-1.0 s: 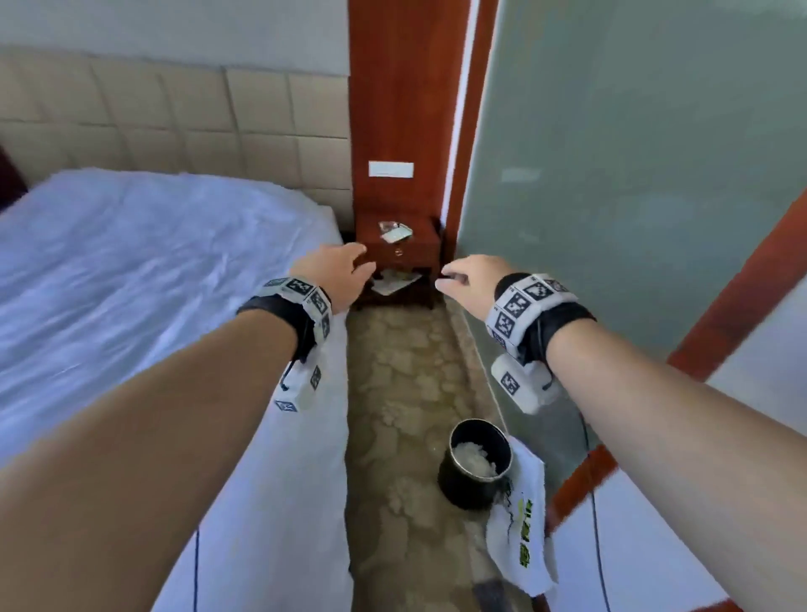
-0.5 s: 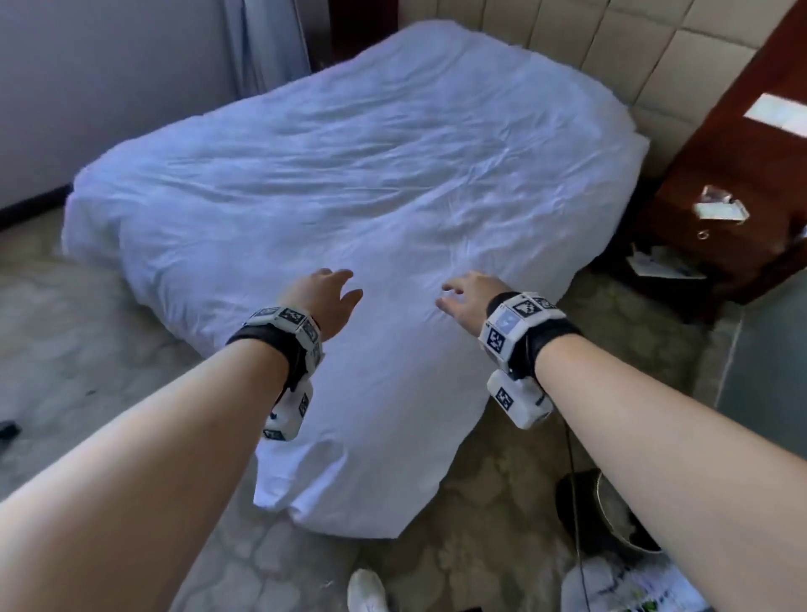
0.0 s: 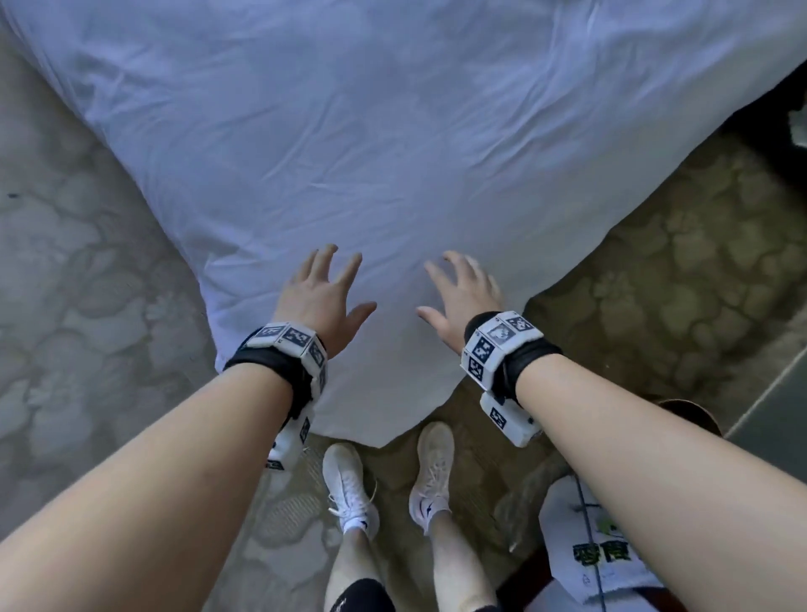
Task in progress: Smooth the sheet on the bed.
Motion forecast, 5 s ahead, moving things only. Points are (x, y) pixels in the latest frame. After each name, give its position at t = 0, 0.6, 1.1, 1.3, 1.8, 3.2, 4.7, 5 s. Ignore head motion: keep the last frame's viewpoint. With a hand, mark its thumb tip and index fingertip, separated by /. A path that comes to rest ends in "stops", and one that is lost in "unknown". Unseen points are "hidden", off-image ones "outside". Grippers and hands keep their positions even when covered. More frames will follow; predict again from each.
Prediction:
white bed sheet: (391, 139) (382, 226) (382, 227) (382, 223) (383, 232) (384, 270) outside outside
left hand: (372, 295)/(355, 246) (385, 288)/(362, 248) (386, 259)/(363, 248) (382, 261)/(361, 245) (381, 287)/(364, 270) (378, 362)/(374, 329) (358, 406)/(343, 358) (345, 383)/(330, 310)
right hand: (421, 302)/(428, 258) (394, 278)/(407, 238) (386, 255)/(402, 234) (390, 259)/(406, 241) (397, 280)/(405, 261) (414, 338)/(407, 306) (424, 375)/(423, 350) (436, 376)/(435, 336)

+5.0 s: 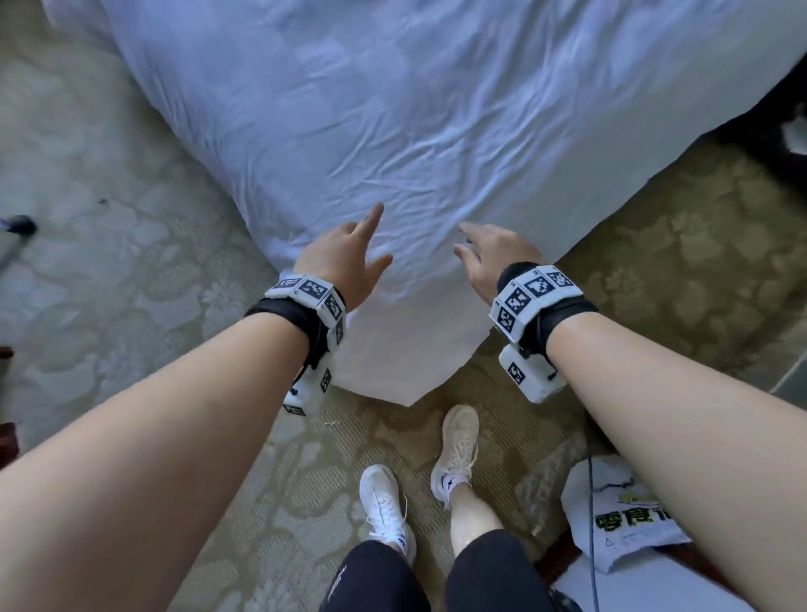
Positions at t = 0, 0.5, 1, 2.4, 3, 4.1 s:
white bed sheet: (403, 126) (403, 126) (403, 126) (403, 126) (403, 126) outside

